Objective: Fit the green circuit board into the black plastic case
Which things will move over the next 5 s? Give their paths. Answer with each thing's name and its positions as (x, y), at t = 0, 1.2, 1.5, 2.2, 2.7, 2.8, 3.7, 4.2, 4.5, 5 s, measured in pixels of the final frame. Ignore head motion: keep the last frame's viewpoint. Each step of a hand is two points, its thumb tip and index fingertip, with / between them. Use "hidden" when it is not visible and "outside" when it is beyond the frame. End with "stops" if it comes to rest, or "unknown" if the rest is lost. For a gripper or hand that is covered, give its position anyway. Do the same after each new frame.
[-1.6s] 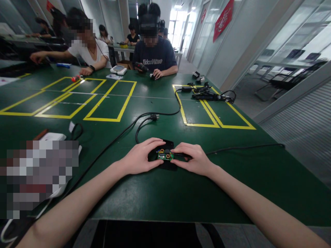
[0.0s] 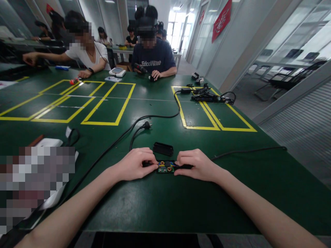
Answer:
black plastic case base: (166, 170) (166, 170) (166, 170) (166, 170) (166, 170) (165, 171) (167, 167) (172, 169) (174, 168) (171, 173)
black plastic case lid: (163, 149) (166, 153) (168, 153) (167, 156) (167, 164) (166, 165) (168, 163) (172, 165) (174, 165) (172, 170)
left hand: (156, 166)/(155, 170) (158, 172)/(157, 161) (157, 173)/(159, 153) (157, 174)/(160, 152) (157, 172)/(159, 162) (158, 172)/(157, 165) (162, 168)/(162, 163) (167, 170)/(168, 162) (172, 171)/(169, 163) (175, 175)/(166, 165)
right hand: (174, 174)/(180, 170) (171, 157)/(172, 151) (173, 157)/(173, 150) (173, 160)/(171, 153) (174, 167)/(172, 161) (174, 169)/(172, 163) (166, 169)/(168, 162) (165, 172)/(172, 165) (163, 171)/(175, 164) (162, 178)/(173, 168)

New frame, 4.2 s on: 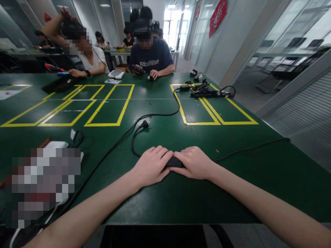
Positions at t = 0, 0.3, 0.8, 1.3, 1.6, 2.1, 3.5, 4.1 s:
black plastic case base: (174, 165) (176, 165) (174, 169) (170, 164) (168, 162) (170, 161) (243, 104) (233, 122)
black plastic case lid: (174, 161) (176, 161) (174, 165) (170, 160) (168, 158) (169, 156) (243, 101) (233, 119)
left hand: (169, 167)/(170, 159) (175, 168)/(171, 160) (178, 171)/(168, 162) (166, 163)/(169, 155) (161, 162)/(163, 156) (166, 161)/(168, 151) (166, 162)/(169, 160) (167, 162)/(169, 162)
right hand: (167, 169)/(174, 161) (166, 168)/(177, 161) (165, 175)/(176, 165) (169, 166)/(170, 157) (168, 163)/(168, 154) (170, 163)/(167, 153) (240, 107)/(251, 109) (229, 124)/(233, 122)

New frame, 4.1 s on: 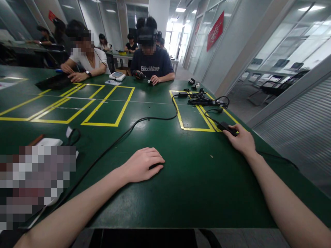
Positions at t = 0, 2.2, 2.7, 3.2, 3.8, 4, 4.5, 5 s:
green circuit board with attached power cord: hidden (232, 129) (216, 132) (164, 168) (163, 167) (164, 162) stops
black plastic case base: (227, 130) (225, 133) (207, 136) (164, 183) stops
black plastic case lid: (227, 127) hidden (210, 128) (195, 134) (161, 146) (163, 146) stops
left hand: (163, 166)/(165, 165) (165, 168)/(166, 168) (164, 168)/(166, 168) (164, 170)/(164, 162) (166, 182)/(171, 151) (167, 175)/(170, 149) (158, 163)/(159, 157) (157, 162)/(156, 157)
right hand: (223, 131)/(228, 130) (229, 131)/(230, 129) (209, 137)/(213, 132) (165, 173)/(161, 163) (162, 173)/(159, 163) (163, 168)/(158, 157) (162, 173)/(158, 158) (162, 169)/(160, 156)

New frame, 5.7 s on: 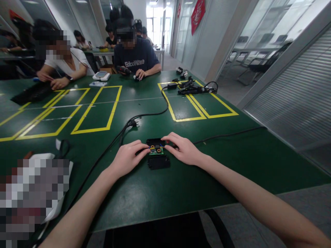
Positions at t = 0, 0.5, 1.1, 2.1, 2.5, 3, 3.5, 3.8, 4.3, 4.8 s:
green circuit board with attached power cord: (156, 150) (158, 161) (158, 156) (157, 156) (157, 156) (157, 156) (157, 156) hidden hidden hidden
black plastic case lid: (156, 142) (156, 142) (156, 142) (155, 143) (154, 146) (155, 147) (155, 151) (156, 155) (156, 157) (160, 157)
left hand: (149, 150)/(149, 151) (151, 160)/(150, 165) (148, 156)/(149, 159) (147, 148)/(145, 149) (146, 147)/(146, 146) (148, 149)/(146, 144) (147, 145)/(148, 145) (148, 144)/(149, 147) (157, 166)/(155, 155) (156, 162)/(159, 152)
right hand: (164, 147)/(159, 143) (165, 156)/(164, 160) (165, 153)/(163, 154) (164, 146)/(166, 145) (162, 147)/(160, 141) (165, 149)/(162, 144) (172, 148)/(163, 145) (170, 146)/(164, 148) (167, 162)/(164, 153) (165, 162)/(161, 154)

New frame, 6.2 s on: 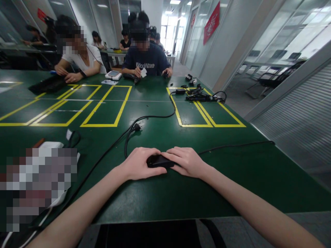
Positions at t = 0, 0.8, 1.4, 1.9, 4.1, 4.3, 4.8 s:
green circuit board with attached power cord: hidden hidden hidden hidden (233, 124) (234, 124) (224, 125)
black plastic case base: (161, 165) (165, 164) (177, 145) (234, 107) (225, 128) (225, 128) (216, 129)
black plastic case lid: (161, 161) (164, 159) (176, 141) (234, 104) hidden hidden hidden
left hand: (166, 167)/(160, 161) (164, 166)/(155, 164) (153, 149)/(156, 145) (164, 163)/(167, 163) (162, 162)/(163, 164) stops
right hand: (168, 164)/(161, 156) (165, 168)/(160, 158) (177, 149)/(173, 135) (228, 110)/(233, 103) (229, 127)/(234, 126) (231, 125)/(236, 125) unknown

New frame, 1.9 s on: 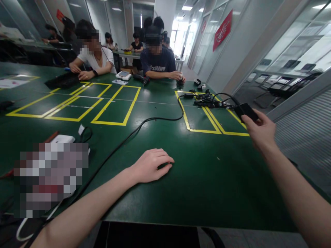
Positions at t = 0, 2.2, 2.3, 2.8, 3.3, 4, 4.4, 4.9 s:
green circuit board with attached power cord: hidden (243, 133) (245, 133) (234, 134) (224, 134) (168, 171) (168, 163) (169, 161)
black plastic case base: (246, 116) (234, 136) (234, 136) (225, 136) (217, 137) (176, 167) stops
black plastic case lid: (247, 112) hidden hidden hidden (229, 135) (167, 161) (173, 147) (173, 147)
left hand: (171, 166)/(173, 166) (169, 164)/(170, 167) (169, 165)/(170, 167) (169, 165)/(170, 168) (169, 165)/(170, 168) (171, 176)/(167, 165) (167, 172)/(170, 157) (166, 167)/(169, 152)
right hand: (240, 118)/(245, 111) (239, 136)/(244, 135) (241, 134)/(246, 134) unknown

